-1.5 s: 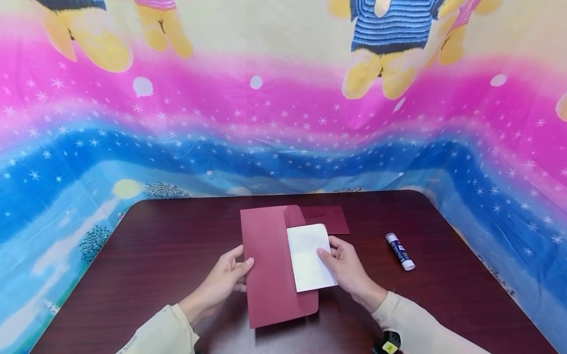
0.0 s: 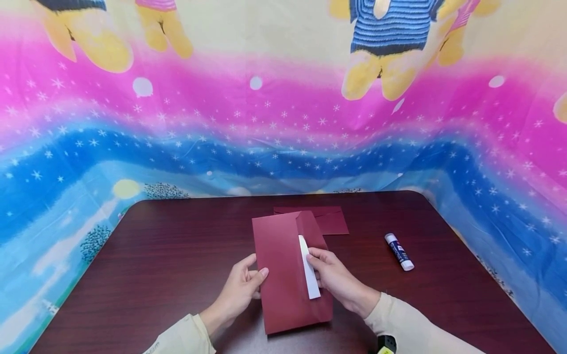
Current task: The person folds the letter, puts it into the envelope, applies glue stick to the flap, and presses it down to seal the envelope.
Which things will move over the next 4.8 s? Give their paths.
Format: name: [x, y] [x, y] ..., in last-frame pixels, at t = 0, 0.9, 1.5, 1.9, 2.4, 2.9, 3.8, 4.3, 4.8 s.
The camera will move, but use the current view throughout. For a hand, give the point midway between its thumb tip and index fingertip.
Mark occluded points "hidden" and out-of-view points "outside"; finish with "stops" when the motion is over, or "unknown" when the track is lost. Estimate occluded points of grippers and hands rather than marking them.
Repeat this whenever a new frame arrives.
dark red envelope: [289, 272] [289, 270] [288, 271] [289, 273] [289, 275] [285, 275] [261, 249] [266, 248] [281, 250]
left hand: [273, 264] [273, 263] [272, 263] [274, 265] [276, 269] [274, 271] [259, 262] [264, 262] [246, 254]
right hand: [302, 259] [294, 258] [295, 264] [296, 263] [296, 264] [295, 256] [315, 270] [311, 265] [319, 262]

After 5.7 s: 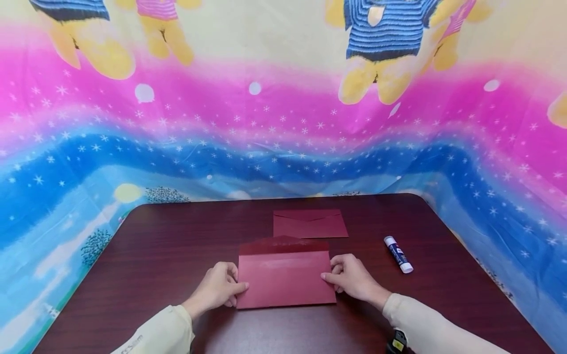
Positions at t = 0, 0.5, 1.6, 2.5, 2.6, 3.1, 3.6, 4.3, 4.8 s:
blue and white glue stick: [399, 255] [399, 255] [399, 255] [399, 255] [395, 250] [397, 253] [395, 253] [371, 255] [345, 262]
clear glue stick cap: [389, 241] [389, 241] [389, 241] [388, 240] [388, 240] [389, 241] [384, 243] [356, 243] [331, 252]
left hand: [245, 287] [243, 292] [245, 287] [276, 291] [279, 292] [292, 303] [293, 310] [280, 290] [274, 278]
right hand: [327, 275] [326, 282] [333, 272] [385, 250] [390, 249] [402, 258] [404, 261] [377, 261] [351, 267]

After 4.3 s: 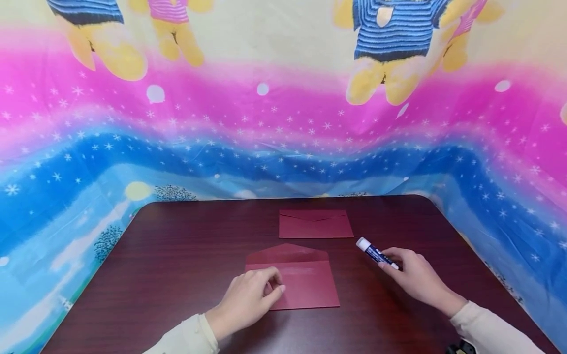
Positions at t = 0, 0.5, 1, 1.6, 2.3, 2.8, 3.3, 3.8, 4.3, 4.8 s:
blue and white glue stick: [377, 256] [352, 262] [319, 274] [308, 284] [308, 283] [307, 282] [305, 282] [302, 279] [327, 266] [329, 266]
clear glue stick cap: [362, 244] [337, 252] [303, 266] hidden hidden hidden hidden hidden hidden [220, 259]
left hand: [286, 289] [280, 277] [297, 271] [306, 282] [304, 282] [301, 288] [299, 280] [286, 264] [241, 248] [225, 263]
right hand: [383, 262] [357, 267] [324, 280] [310, 289] [306, 290] [306, 291] [306, 290] [304, 286] [331, 272] [332, 273]

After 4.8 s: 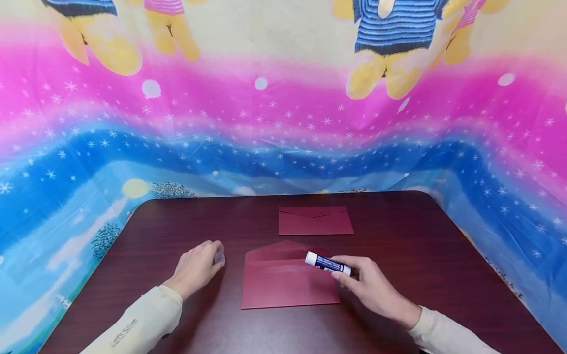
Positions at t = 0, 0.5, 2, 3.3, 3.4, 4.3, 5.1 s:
blue and white glue stick: [329, 265] [329, 265] [303, 262] [303, 265] [303, 265] [326, 259] [326, 251]
left hand: [224, 261] [231, 255] [301, 261] [302, 262] [302, 263] [281, 260] [263, 285]
right hand: [332, 270] [332, 270] [320, 271] [319, 279] [318, 277] [334, 258] [333, 249]

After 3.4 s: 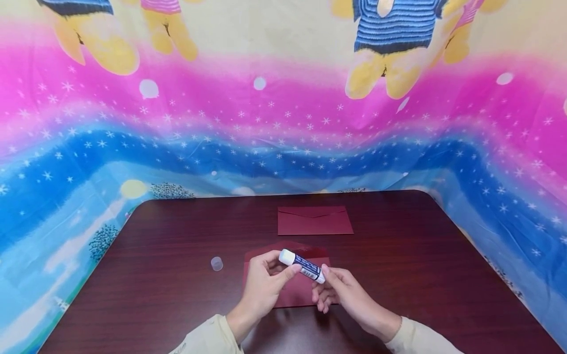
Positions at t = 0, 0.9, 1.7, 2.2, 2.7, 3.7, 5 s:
blue and white glue stick: [303, 265] [326, 259] [326, 251] [314, 257] [289, 255] [267, 259] [303, 259]
left hand: [302, 264] [281, 260] [263, 286] stops
right hand: [318, 277] [334, 258] [333, 250] [316, 255] [289, 256] [267, 262] [303, 263]

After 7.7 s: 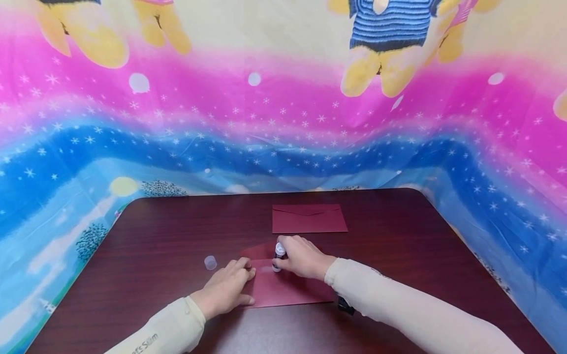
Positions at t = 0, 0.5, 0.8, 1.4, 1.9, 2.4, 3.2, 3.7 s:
blue and white glue stick: [279, 257] [302, 256] [312, 256] [318, 254] [325, 249] [325, 256] [306, 267] [302, 262]
left hand: [257, 288] [257, 287] [257, 287] [257, 288] [257, 288] [263, 273] [306, 260] [303, 255]
right hand: [279, 260] [302, 259] [311, 260] [319, 255] [327, 247] [330, 253] [309, 270] [315, 284]

